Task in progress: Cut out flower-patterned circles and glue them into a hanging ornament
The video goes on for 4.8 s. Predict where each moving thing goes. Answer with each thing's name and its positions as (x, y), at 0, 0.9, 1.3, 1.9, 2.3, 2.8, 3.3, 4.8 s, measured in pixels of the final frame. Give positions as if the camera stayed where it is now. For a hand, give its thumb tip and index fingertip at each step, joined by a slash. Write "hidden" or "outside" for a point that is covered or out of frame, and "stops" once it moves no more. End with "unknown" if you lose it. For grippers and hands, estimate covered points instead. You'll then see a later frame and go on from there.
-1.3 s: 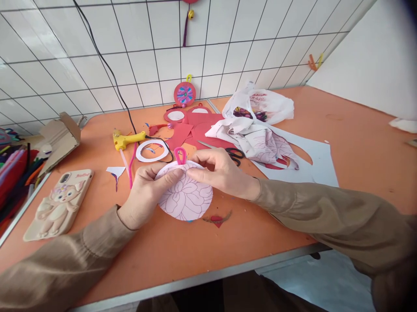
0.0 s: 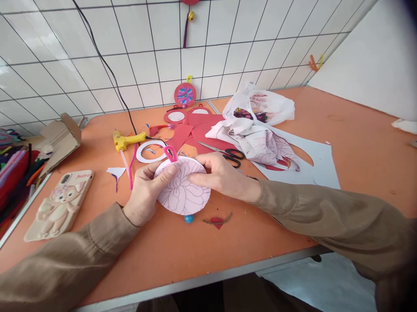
round flower-patterned ornament with pink loop and tassel: (183, 186) (185, 183) (181, 180) (187, 190) (188, 195) (175, 256) (195, 259) (183, 209)
left hand: (180, 165)/(178, 173) (182, 167)/(180, 175) (176, 164)/(176, 171) (190, 174)/(189, 177) (188, 174)/(186, 182) (183, 221)/(170, 226) (208, 238)/(188, 237) (182, 178)/(176, 196)
right hand: (189, 180)/(199, 179) (185, 177)/(195, 179) (182, 195)/(181, 187) (188, 171)/(201, 176) (187, 176)/(196, 180) (196, 163)/(198, 179) (186, 178)/(205, 185) (200, 177)/(198, 183)

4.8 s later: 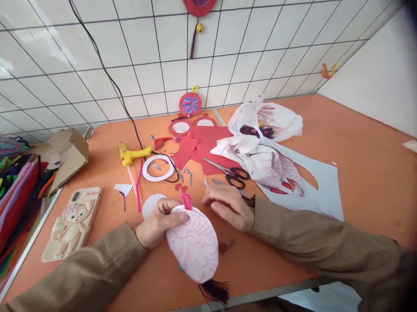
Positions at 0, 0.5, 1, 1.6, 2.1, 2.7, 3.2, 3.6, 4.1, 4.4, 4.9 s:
round flower-patterned ornament with pink loop and tassel: (192, 244) (168, 275) (171, 276) (184, 261) (184, 249) (192, 222) (191, 224) (193, 226) (194, 223) (193, 220) (187, 210)
left hand: (191, 213)/(184, 224) (174, 240)/(169, 242) (179, 248)/(171, 246) (189, 237)/(180, 238) (189, 222)/(181, 228) (189, 203)/(189, 208) (191, 206)/(190, 210) (193, 209)/(192, 210) (190, 204)/(189, 212) (191, 204)/(190, 209) (184, 199)/(186, 197)
right hand: (208, 207)/(206, 211) (197, 204)/(193, 211) (192, 201)/(188, 207) (183, 170)/(176, 176) (175, 179)/(172, 183) (185, 200)/(195, 201) (184, 200)/(196, 201) (187, 204)/(196, 204) (188, 204)/(197, 204) (189, 203)/(200, 203) (189, 201)/(203, 200)

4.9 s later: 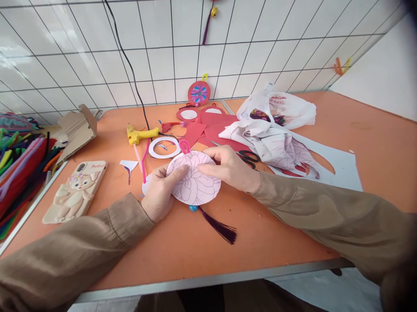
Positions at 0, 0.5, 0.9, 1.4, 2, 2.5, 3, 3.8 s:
round flower-patterned ornament with pink loop and tassel: (194, 179) (192, 172) (189, 167) (189, 172) (193, 180) (194, 183) (204, 203) (198, 211)
yellow hot glue gun: (139, 134) (139, 134) (139, 134) (139, 134) (139, 134) (139, 134) (139, 134) (137, 94)
left hand: (192, 164)/(192, 169) (192, 162)/(191, 163) (191, 161)/(188, 159) (190, 162)/(189, 165) (192, 164)/(192, 170) (196, 169)/(196, 172) (205, 186)/(205, 187) (202, 198)/(203, 196)
right hand: (196, 168)/(211, 169) (193, 168)/(209, 167) (194, 170)/(207, 172) (198, 171)/(211, 172) (201, 173)/(214, 174) (201, 164)/(216, 173) (165, 131)/(167, 131) (141, 109)/(141, 102)

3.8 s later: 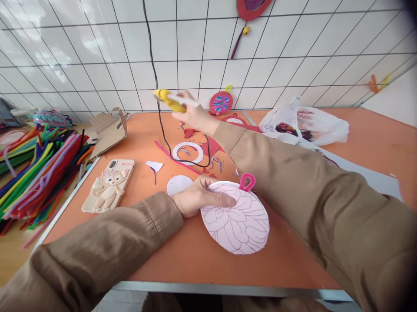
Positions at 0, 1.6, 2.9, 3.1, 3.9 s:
round flower-patterned ornament with pink loop and tassel: (235, 218) (226, 186) (223, 185) (220, 182) (223, 182)
yellow hot glue gun: (169, 100) hidden (258, 171) (259, 176) (265, 153)
left hand: (242, 205)/(237, 203) (230, 174)/(225, 180) (229, 173)/(221, 176) (224, 169)/(218, 174) (211, 160)/(217, 173)

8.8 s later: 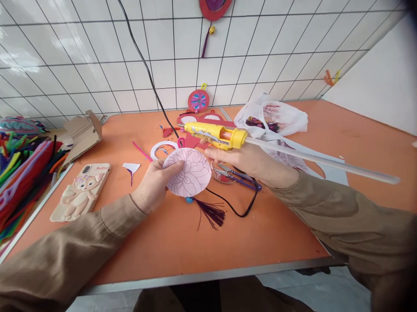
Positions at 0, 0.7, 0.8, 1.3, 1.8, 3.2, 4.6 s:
yellow hot glue gun: (214, 134) (209, 151) (209, 149) (208, 151) (211, 154) (210, 150) (214, 140)
left hand: (190, 160)/(188, 168) (188, 164)/(190, 164) (188, 163)/(190, 163) (188, 163)/(191, 164) (186, 162)/(186, 167) (191, 164)/(192, 166) (179, 155)/(182, 162)
right hand: (204, 149)/(206, 151) (202, 160)/(208, 160) (201, 161)/(208, 160) (201, 157)/(209, 160) (202, 161)/(209, 161) (201, 158)/(210, 161) (207, 148)/(211, 148)

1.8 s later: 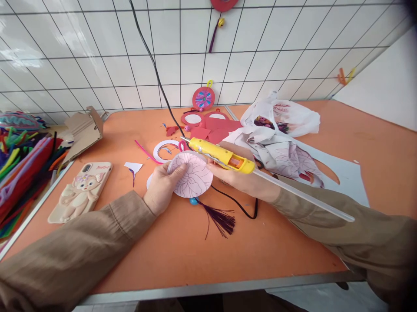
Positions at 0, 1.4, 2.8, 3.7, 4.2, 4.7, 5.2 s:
yellow hot glue gun: (220, 155) (219, 151) (222, 140) (208, 157) (195, 149) hidden hidden
left hand: (191, 163)/(191, 168) (197, 165)/(197, 167) (184, 155)/(187, 163) (176, 154)/(182, 159) (190, 161)/(194, 171) (194, 165)/(192, 164) (191, 162)/(190, 164)
right hand: (209, 163)/(217, 163) (208, 159)/(218, 163) (214, 149)/(218, 149) (226, 158)/(206, 153) (200, 166)/(210, 167) (206, 158)/(213, 158) (205, 159)/(214, 163)

